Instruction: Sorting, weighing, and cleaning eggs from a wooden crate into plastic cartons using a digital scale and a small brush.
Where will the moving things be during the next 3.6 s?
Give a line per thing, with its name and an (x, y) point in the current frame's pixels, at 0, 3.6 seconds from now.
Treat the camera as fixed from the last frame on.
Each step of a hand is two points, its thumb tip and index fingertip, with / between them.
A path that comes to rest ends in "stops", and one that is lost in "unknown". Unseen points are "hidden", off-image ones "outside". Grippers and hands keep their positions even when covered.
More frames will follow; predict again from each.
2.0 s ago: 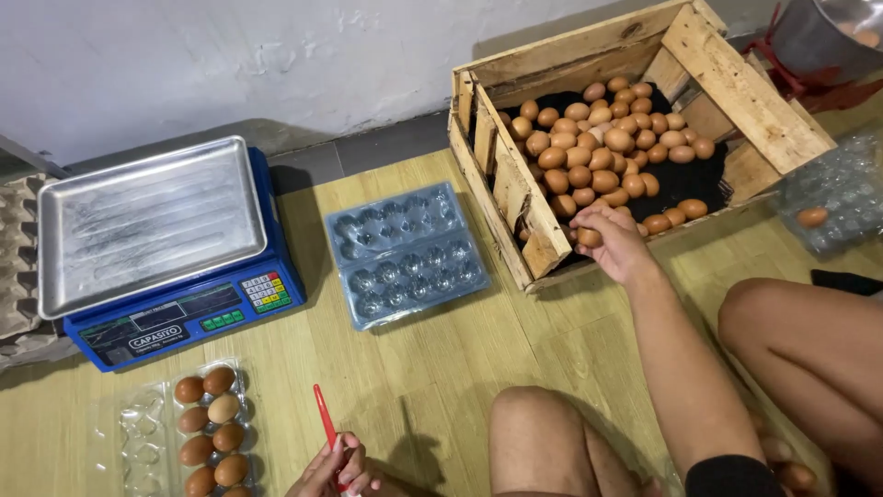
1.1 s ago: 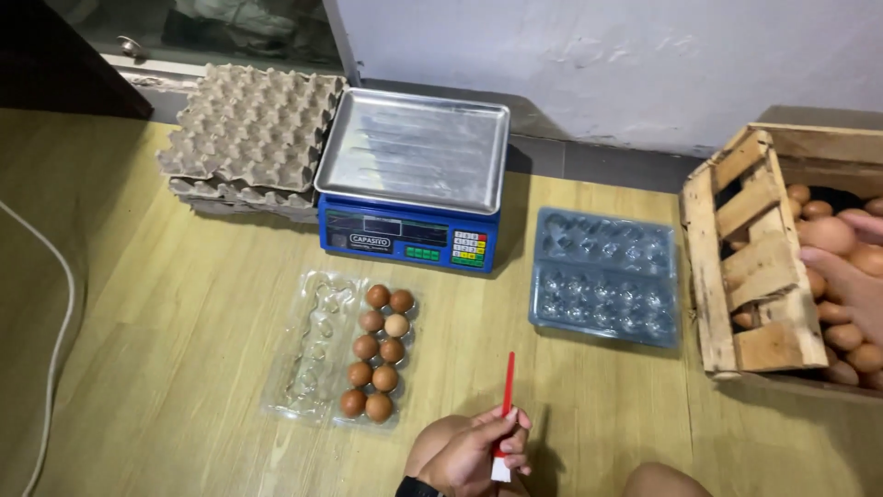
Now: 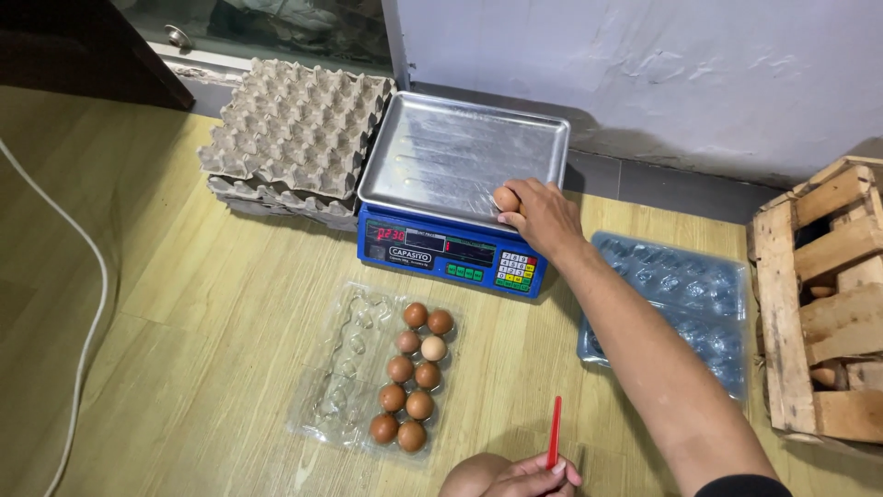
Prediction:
small red brush: (553, 439) (491, 416)
brown egg: (505, 199) (435, 174)
left hand: (562, 471)/(579, 480) (491, 437)/(509, 452)
right hand: (497, 216)/(503, 190) (869, 341)/outside

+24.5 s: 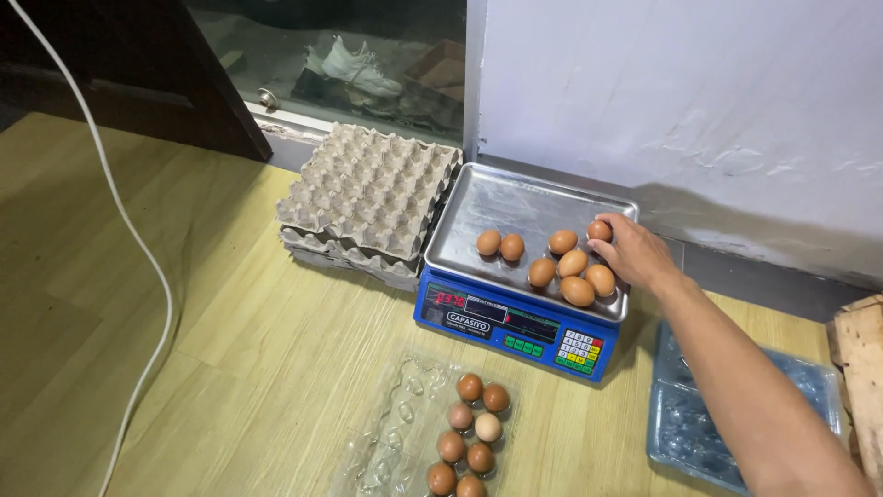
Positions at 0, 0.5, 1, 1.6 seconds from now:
brown egg: (599, 231) (596, 235) (576, 231) (576, 231)
right hand: (592, 244)/(598, 220) (589, 250)/(591, 221) outside outside

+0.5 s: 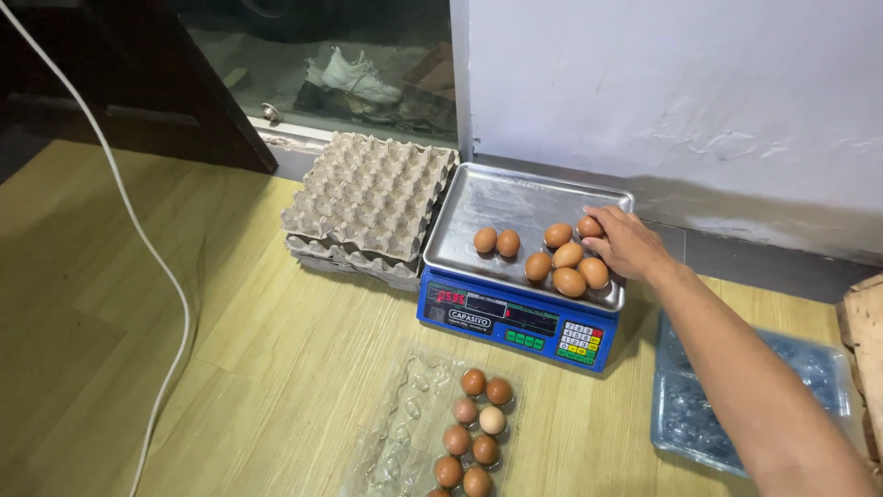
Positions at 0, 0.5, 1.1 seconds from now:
brown egg: (589, 226) (568, 223) (568, 223)
right hand: (584, 242)/(585, 213) outside outside

